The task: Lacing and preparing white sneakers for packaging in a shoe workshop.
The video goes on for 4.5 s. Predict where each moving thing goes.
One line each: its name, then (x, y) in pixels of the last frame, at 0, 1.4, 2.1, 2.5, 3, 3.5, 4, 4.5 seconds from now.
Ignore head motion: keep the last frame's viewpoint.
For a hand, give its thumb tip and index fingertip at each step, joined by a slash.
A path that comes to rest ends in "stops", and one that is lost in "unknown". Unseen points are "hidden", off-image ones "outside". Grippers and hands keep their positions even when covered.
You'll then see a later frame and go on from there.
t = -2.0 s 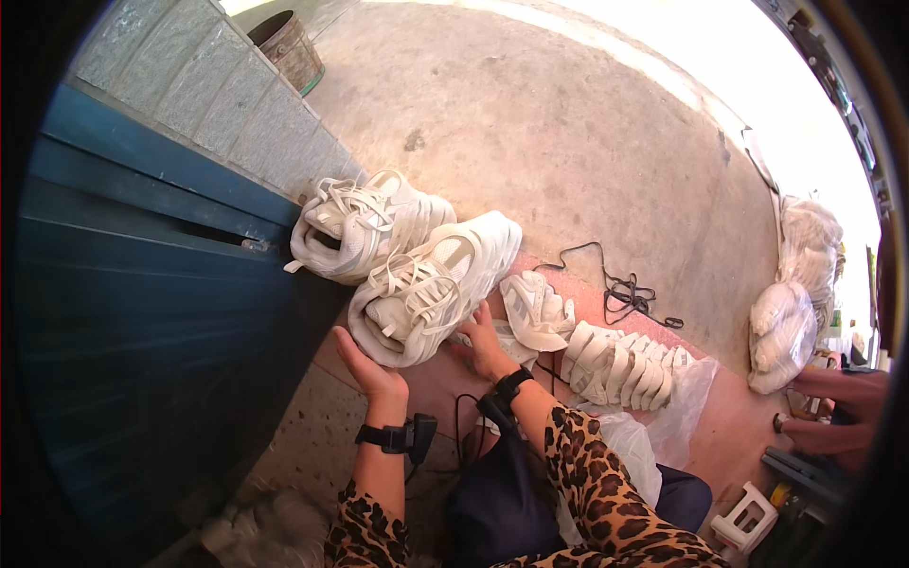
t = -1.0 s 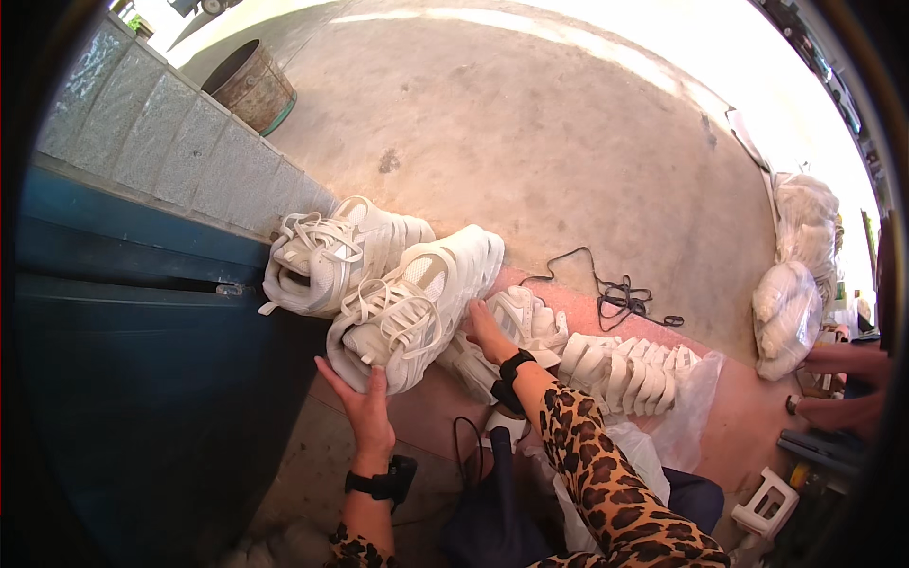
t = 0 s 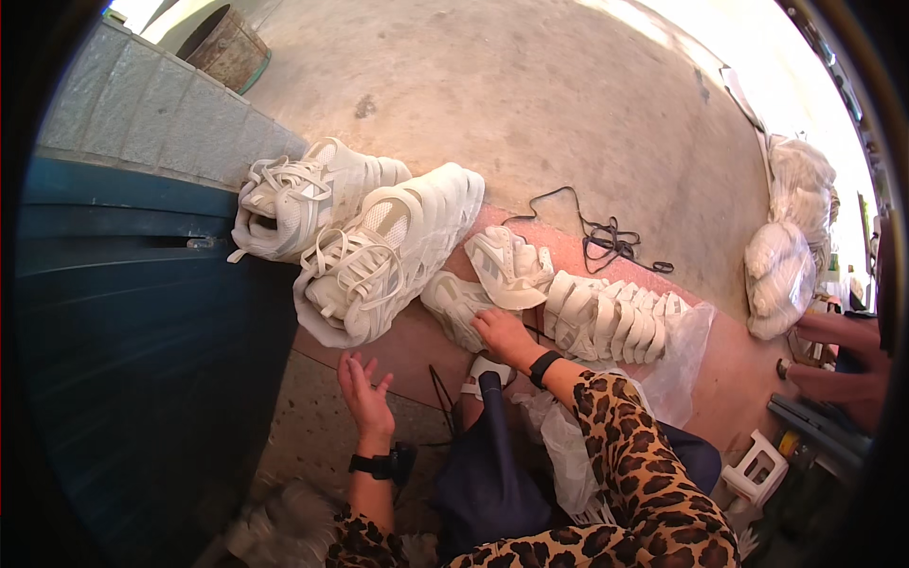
unlaced white sneaker upper: (457, 307) (539, 321) (634, 331) (652, 359) (718, 474) outside outside outside
unlaced white sneaker upper: (508, 266) (600, 289) (601, 322) (614, 312) (659, 412) (641, 509) (580, 528) (573, 524)
left hand: (347, 362)/(339, 351) (519, 342)/(497, 324) (574, 353)/(584, 346) (583, 386)/(591, 382) (652, 497)/(671, 496) outside outside (576, 547)/(579, 527)
right hand: (488, 336)/(475, 320) (631, 309)/(633, 280) (638, 334)/(632, 312) (627, 341)/(624, 318) (673, 455)/(667, 413) (641, 560)/(642, 530) outside/(589, 546) (615, 564)/(600, 546)

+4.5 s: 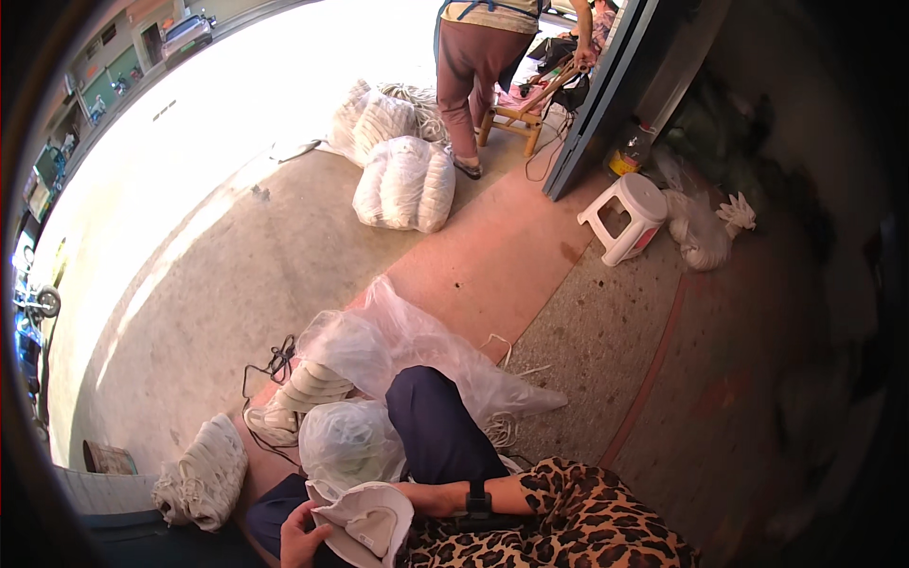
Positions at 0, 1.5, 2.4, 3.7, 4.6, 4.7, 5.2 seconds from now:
unlaced white sneaker upper: (365, 525) (335, 543) outside outside (352, 564) (351, 560) (353, 550)
unlaced white sneaker upper: (341, 508) (371, 520) (342, 554) outside (338, 567) (337, 563) (337, 553)
left hand: (326, 519)/(323, 507) (294, 557)/(289, 539) outside/(310, 565) unknown
right hand: (373, 508)/(351, 506) (793, 465)/(783, 520) outside/(351, 553) (355, 567)/(317, 558) (336, 565)/(296, 545) (336, 561)/(293, 539) (336, 550)/(302, 529)

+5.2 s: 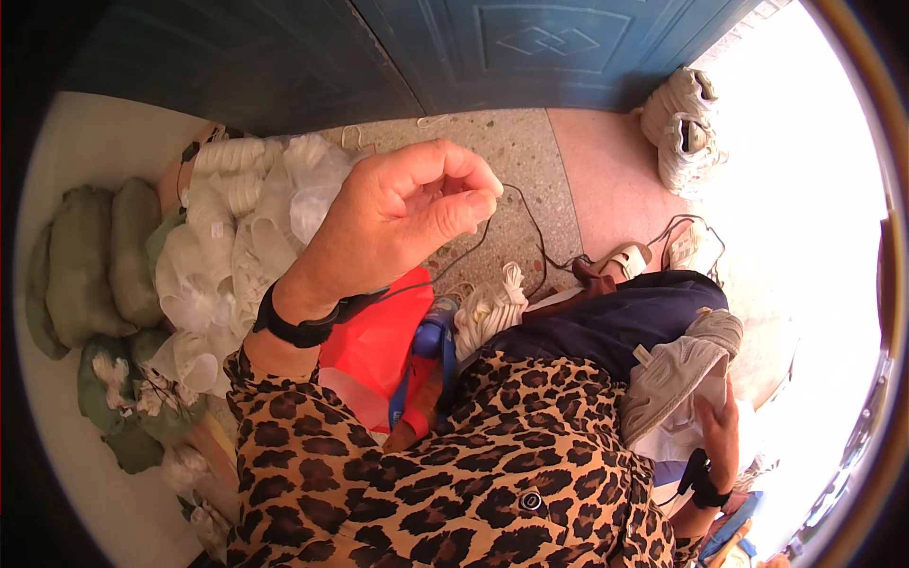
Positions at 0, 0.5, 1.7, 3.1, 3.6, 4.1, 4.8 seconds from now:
unlaced white sneaker upper: (676, 389) (669, 381) (699, 382) (709, 360) (725, 392) (732, 390) (729, 431)
unlaced white sneaker upper: (673, 358) (663, 349) (698, 362) (691, 438) (743, 459) (724, 458) (690, 531)
right hand: (702, 402)/(720, 369) (699, 388)/(720, 352) (717, 394)/(728, 370) (689, 417)/(671, 397) (729, 449)/(732, 434) (721, 432)/(718, 425) (675, 547)/(691, 528)

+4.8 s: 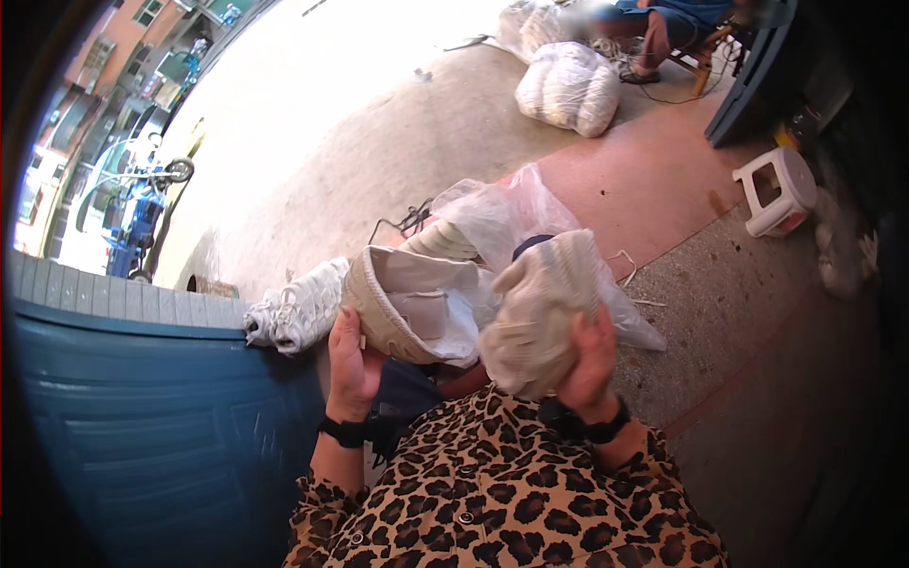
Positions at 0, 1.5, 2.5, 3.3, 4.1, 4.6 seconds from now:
unlaced white sneaker upper: (412, 305) (435, 322) (415, 297) (430, 295) stops
unlaced white sneaker upper: (540, 312) (495, 264) stops
left hand: (342, 308)/(368, 291) (434, 403)/(422, 351) (421, 348)/(417, 325) (406, 304)/(395, 288) (416, 320)/(401, 295) (407, 323)/(404, 293)
right hand: (587, 310)/(560, 279) (486, 360)/(452, 329) (418, 267)/(435, 252) (443, 313)/(424, 297) (440, 308)/(448, 284) (437, 307)/(449, 284)

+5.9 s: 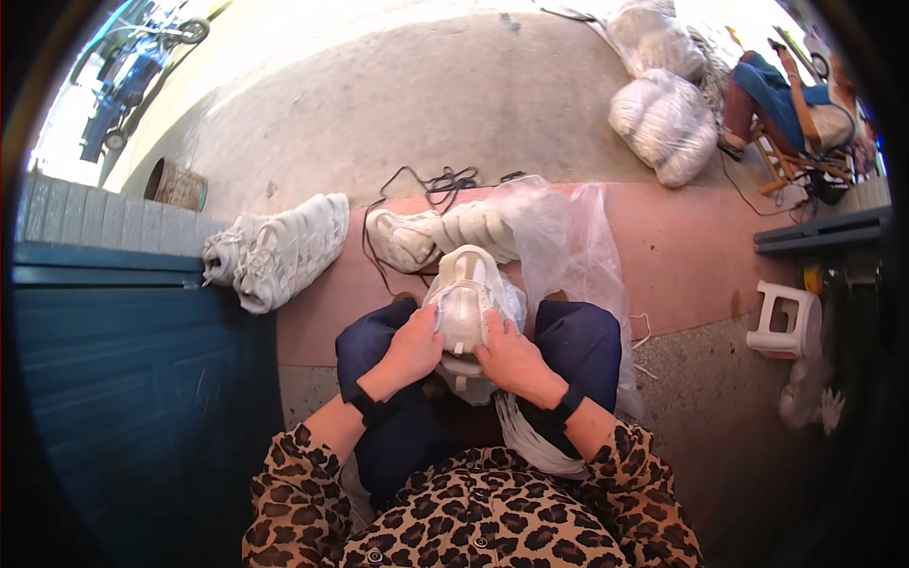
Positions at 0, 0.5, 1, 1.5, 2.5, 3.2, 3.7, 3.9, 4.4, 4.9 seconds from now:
stack of unlaced white sneaker uppers: (486, 230) (486, 230) (486, 230) (486, 230) (485, 229) (479, 227) (461, 237) (457, 239) (453, 239) (447, 243)
left hand: (440, 335)/(434, 307) (477, 362)/(468, 297) (486, 378)/(496, 309) (491, 380)/(496, 311) (441, 240)/(431, 229) (444, 209)/(448, 210) (404, 204)/(406, 211) (374, 213)/(370, 216) (386, 236)/(384, 245) (412, 268)/(414, 259)
right hand: (479, 352)/(493, 315) (488, 355)/(501, 308) (509, 287)/(490, 282) (533, 227)/(539, 198) (515, 247)/(505, 229) (508, 237)/(493, 202) (483, 257)/(486, 227) (481, 259)/(483, 228) (482, 259)/(482, 228) (472, 253)/(478, 228)

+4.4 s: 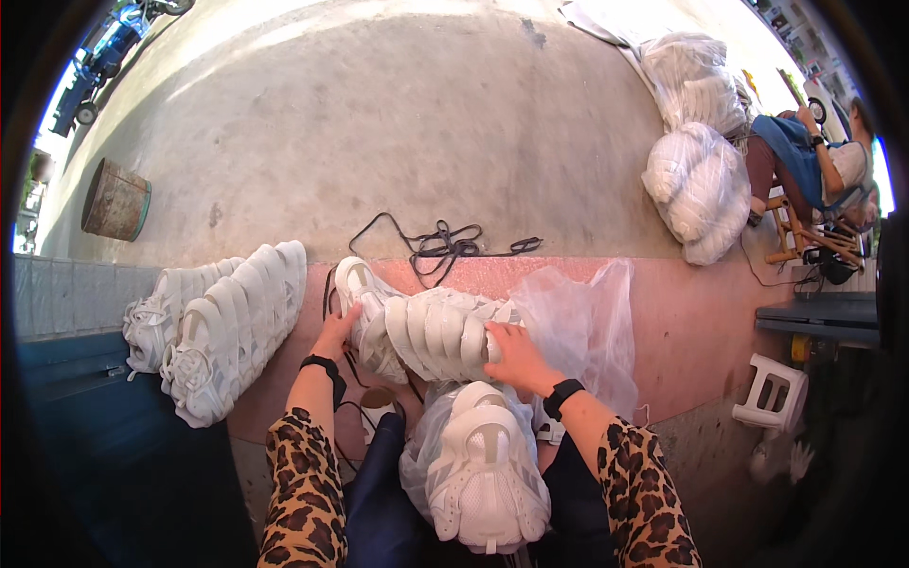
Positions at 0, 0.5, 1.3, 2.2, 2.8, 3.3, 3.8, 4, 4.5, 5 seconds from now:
stack of unlaced white sneaker uppers: (447, 334) (439, 338) outside outside (677, 566) (649, 558) outside outside (552, 542) outside
unlaced white sneaker upper: (366, 315) (364, 344) (136, 562) outside outside outside (479, 556) (479, 556) hidden hidden
left hand: (356, 308)/(352, 312) (393, 372)/(394, 354) outside outside/(477, 564) outside outside outside outside (438, 483)/(470, 468) outside
right hand: (485, 367)/(488, 324) (471, 355)/(482, 320) outside outside outside (670, 563)/(638, 550) outside outside outside/(544, 563) (505, 567)/(512, 529)

